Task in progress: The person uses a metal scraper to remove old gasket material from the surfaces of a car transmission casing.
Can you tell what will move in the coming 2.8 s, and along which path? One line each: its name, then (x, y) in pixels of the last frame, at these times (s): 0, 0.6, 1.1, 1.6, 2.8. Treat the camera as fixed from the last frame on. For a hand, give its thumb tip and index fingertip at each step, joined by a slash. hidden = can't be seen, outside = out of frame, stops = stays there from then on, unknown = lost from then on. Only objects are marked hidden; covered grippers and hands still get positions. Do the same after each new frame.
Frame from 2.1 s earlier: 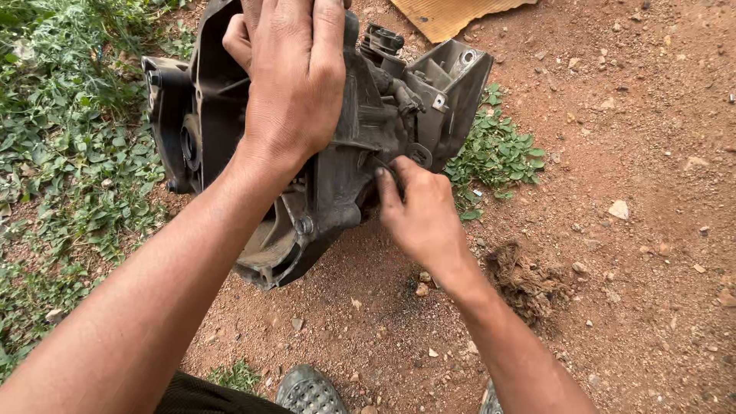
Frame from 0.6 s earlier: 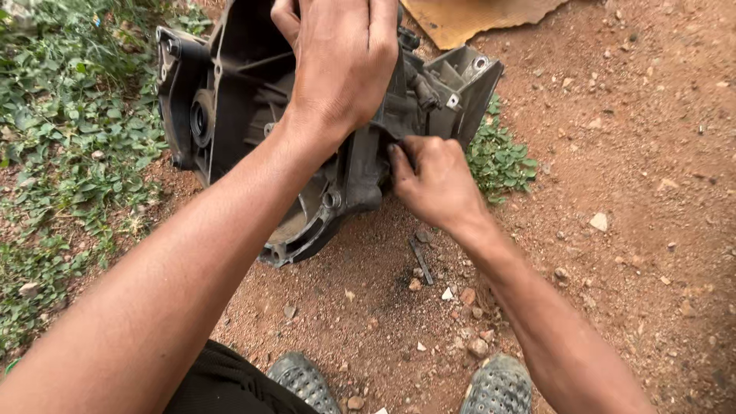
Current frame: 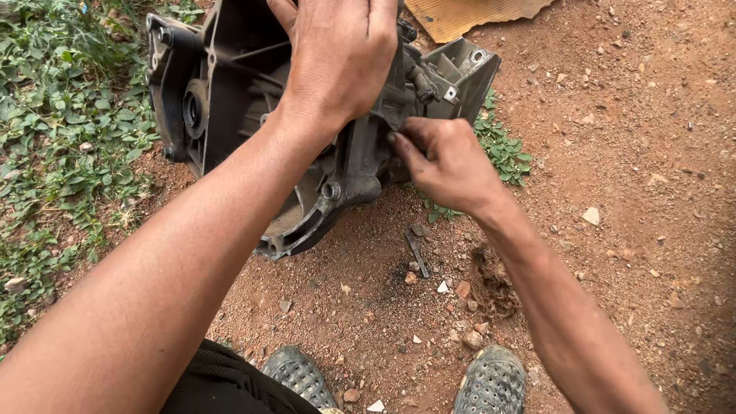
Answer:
left hand: (360, 9)/outside (357, 25)/(362, 31) (365, 18)/(366, 23) (364, 16)/(366, 27) (351, 33)/(354, 43)
right hand: (399, 147)/(393, 151) (403, 119)/(413, 118) (401, 121)/(421, 124) (402, 127)/(426, 135) (406, 148)/(416, 155)

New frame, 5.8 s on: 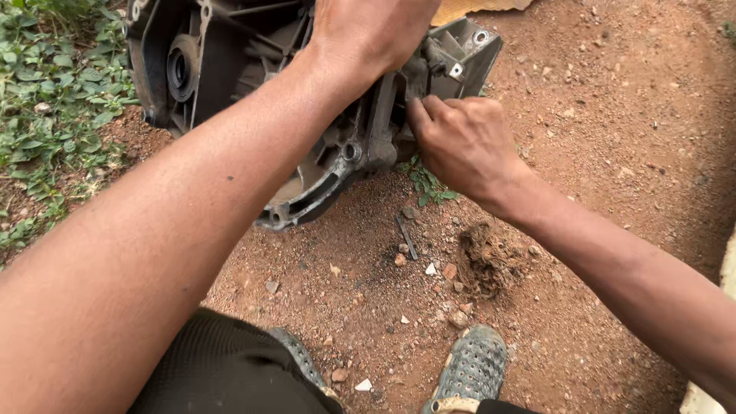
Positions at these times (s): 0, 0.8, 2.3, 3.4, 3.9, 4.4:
dark metal transmission casing: (316, 90) (333, 95) (375, 97) (375, 105) (372, 97) (388, 87)
flat metal scraper blade: hidden hidden (443, 179) (404, 193) (409, 177) (424, 137)
left hand: outside/(398, 10) outside outside (400, 17)/(399, 27) (398, 3)/(402, 13) outside
right hand: (429, 116)/(434, 119) (411, 140)/(414, 151) (442, 195)/(435, 162) (398, 205)/(407, 180) (398, 195)/(409, 170) (405, 154)/(417, 122)

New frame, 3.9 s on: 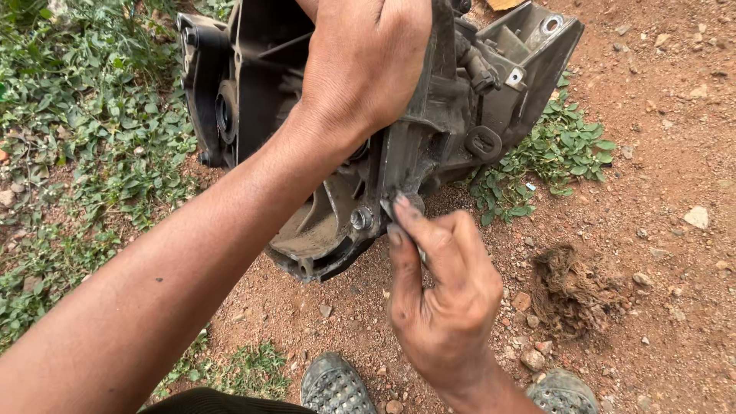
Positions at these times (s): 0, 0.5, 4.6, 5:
dark metal transmission casing: (377, 127) (384, 120) hidden (396, 60)
flat metal scraper blade: (405, 224) (409, 186) (543, 167) (579, 243)
left hand: (395, 18)/(400, 29) outside/(407, 7) unknown
right hand: (396, 243)/(403, 218) (389, 206)/(397, 171) (534, 220)/(537, 152) (568, 263)/(562, 223)

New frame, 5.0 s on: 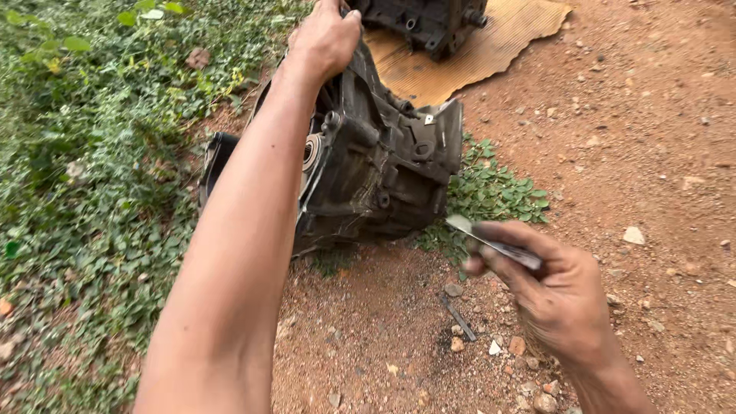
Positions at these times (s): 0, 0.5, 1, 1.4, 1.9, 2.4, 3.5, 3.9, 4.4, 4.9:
flat metal scraper blade: (495, 243) (501, 215) (395, 45) (369, 23) (365, 41) (368, 63) (392, 66) (381, 76) (389, 87) (392, 85)
left hand: (354, 16)/(338, 1) outside (329, 48)/(340, 22) (348, 53)/(344, 45) (345, 70)/(346, 63) (353, 84)/(351, 81) (367, 80)/(368, 73) (368, 87)/(368, 78) (366, 95)/(371, 84) (375, 96)/(377, 88)
right hand: (492, 259)/(480, 233) (487, 229)/(499, 204) (391, 48)/(401, 41) (355, 42)/(361, 6) (353, 59)/(356, 22) (353, 76)/(346, 38) (370, 86)/(392, 56) (365, 92)/(383, 65) (365, 97)/(386, 72) (371, 110)/(388, 83)

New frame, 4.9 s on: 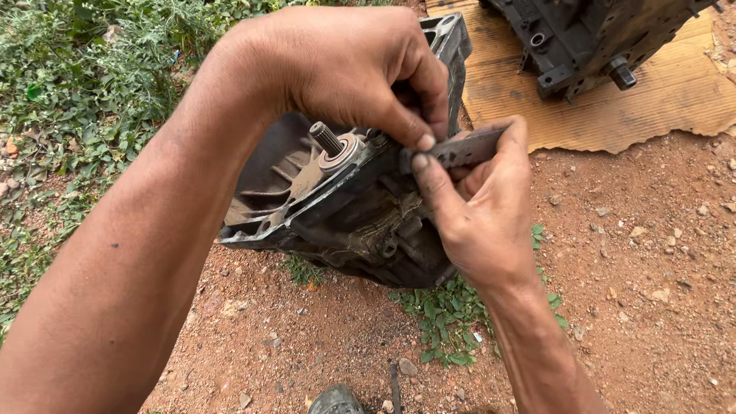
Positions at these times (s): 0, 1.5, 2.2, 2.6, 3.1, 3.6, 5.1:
flat metal scraper blade: (457, 152) (430, 182) (414, 178) (411, 168) (406, 164) (394, 169) (397, 204)
left hand: (421, 155)/(436, 141) (417, 184)/(431, 192) (407, 182)/(424, 199) (402, 179)/(425, 195) (397, 181)/(416, 195) (383, 175)/(403, 190) (369, 182)/(396, 195)
right hand: (410, 163)/(454, 142) (434, 204)/(439, 170) (426, 195)/(410, 214) (429, 191)/(404, 214) (421, 172)/(396, 206) (413, 178)/(397, 215) (391, 196)/(388, 218)

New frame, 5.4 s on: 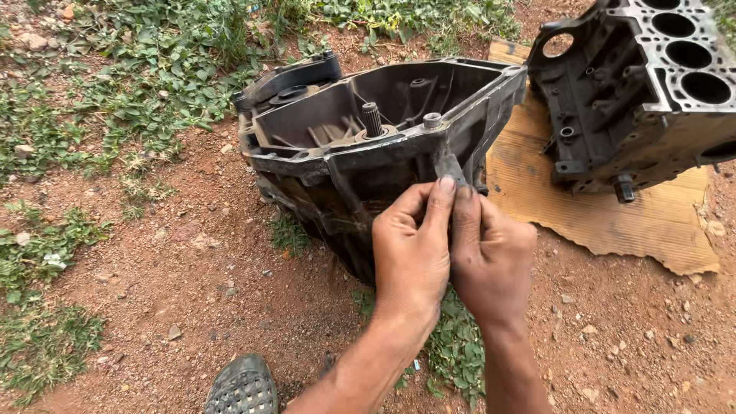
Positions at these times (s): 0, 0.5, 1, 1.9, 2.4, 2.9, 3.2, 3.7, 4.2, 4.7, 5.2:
dark metal transmission casing: (379, 159) (379, 159) (379, 159) (379, 159) (379, 159) (379, 159) (398, 168) (397, 168) (404, 163) (408, 164) (390, 169)
flat metal scraper blade: (458, 182) (462, 167) (481, 152) (471, 147) (482, 156) (500, 150) (524, 151) (492, 165) (484, 159) (438, 185) (431, 181)
left hand: (443, 178)/(460, 190) (447, 166)/(464, 179) (453, 154)/(469, 165) (451, 157)/(464, 160) (399, 150)/(405, 154) (363, 159)/(359, 139) (359, 170)/(356, 151) (374, 171)/(367, 146) (367, 166)/(378, 139) (369, 168)/(359, 139) (408, 187)/(430, 195)
right hand: (461, 185)/(450, 209) (459, 162)/(452, 177) (474, 143)/(480, 150) (464, 139)/(470, 142) (460, 155)/(493, 148) (467, 147)/(495, 142) (488, 135)/(522, 141) (472, 163)/(495, 160) (456, 151)/(488, 155) (418, 158)/(448, 169) (429, 177)/(432, 179)

